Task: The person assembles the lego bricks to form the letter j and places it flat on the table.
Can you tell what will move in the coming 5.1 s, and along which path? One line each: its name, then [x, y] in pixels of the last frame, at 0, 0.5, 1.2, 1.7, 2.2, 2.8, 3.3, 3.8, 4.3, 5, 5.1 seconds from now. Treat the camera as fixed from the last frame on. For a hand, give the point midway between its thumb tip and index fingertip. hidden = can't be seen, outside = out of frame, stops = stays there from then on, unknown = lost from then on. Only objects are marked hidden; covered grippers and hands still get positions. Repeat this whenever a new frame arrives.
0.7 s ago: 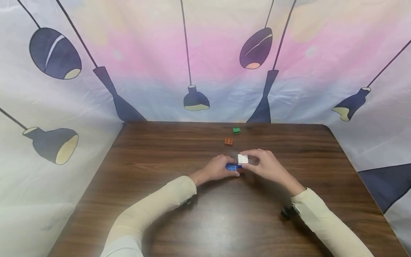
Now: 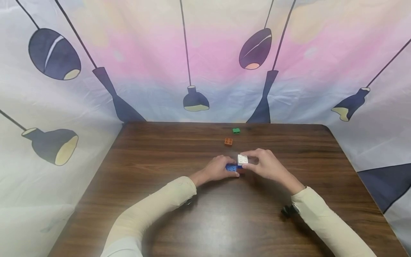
orange square lego brick: [229, 142] [229, 142] [229, 142] [229, 142] [229, 142] [229, 142] [229, 142] [229, 141] [232, 142] [240, 139] [241, 139]
right hand: [236, 161] [236, 161] [236, 162] [240, 156] [245, 146] [236, 141] [227, 140] [223, 141] [227, 141] [234, 139] [235, 138]

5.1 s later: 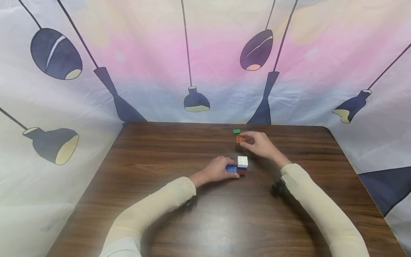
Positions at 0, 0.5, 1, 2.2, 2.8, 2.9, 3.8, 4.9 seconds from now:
orange square lego brick: [241, 140] [243, 141] [243, 149] [243, 157] stops
left hand: [233, 171] [233, 171] [233, 171] [234, 171] [233, 171] [233, 171] [233, 171] [223, 169]
right hand: [235, 139] [237, 141] [237, 148] [238, 158] [237, 159] stops

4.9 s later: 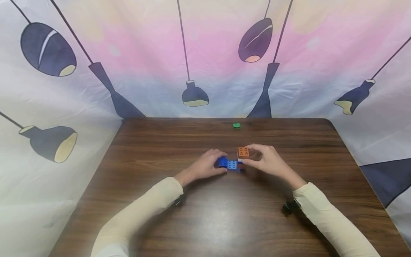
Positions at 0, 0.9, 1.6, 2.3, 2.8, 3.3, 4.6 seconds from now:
white square lego brick: [241, 159] [241, 149] [241, 142] stops
orange square lego brick: [243, 152] [243, 142] [241, 136] [241, 135] [239, 137] stops
left hand: [223, 164] [223, 160] [221, 156] [221, 154] [221, 155] [221, 154] [224, 157]
right hand: [238, 156] [239, 143] [238, 138] [237, 138] [235, 139] [236, 139] [234, 124]

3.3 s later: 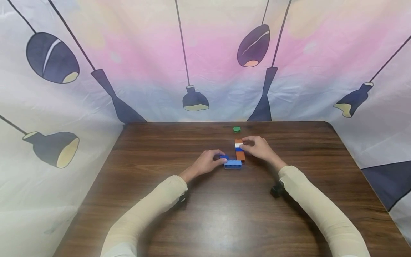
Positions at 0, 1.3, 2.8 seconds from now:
right hand: [236, 143] [234, 128] [236, 136]

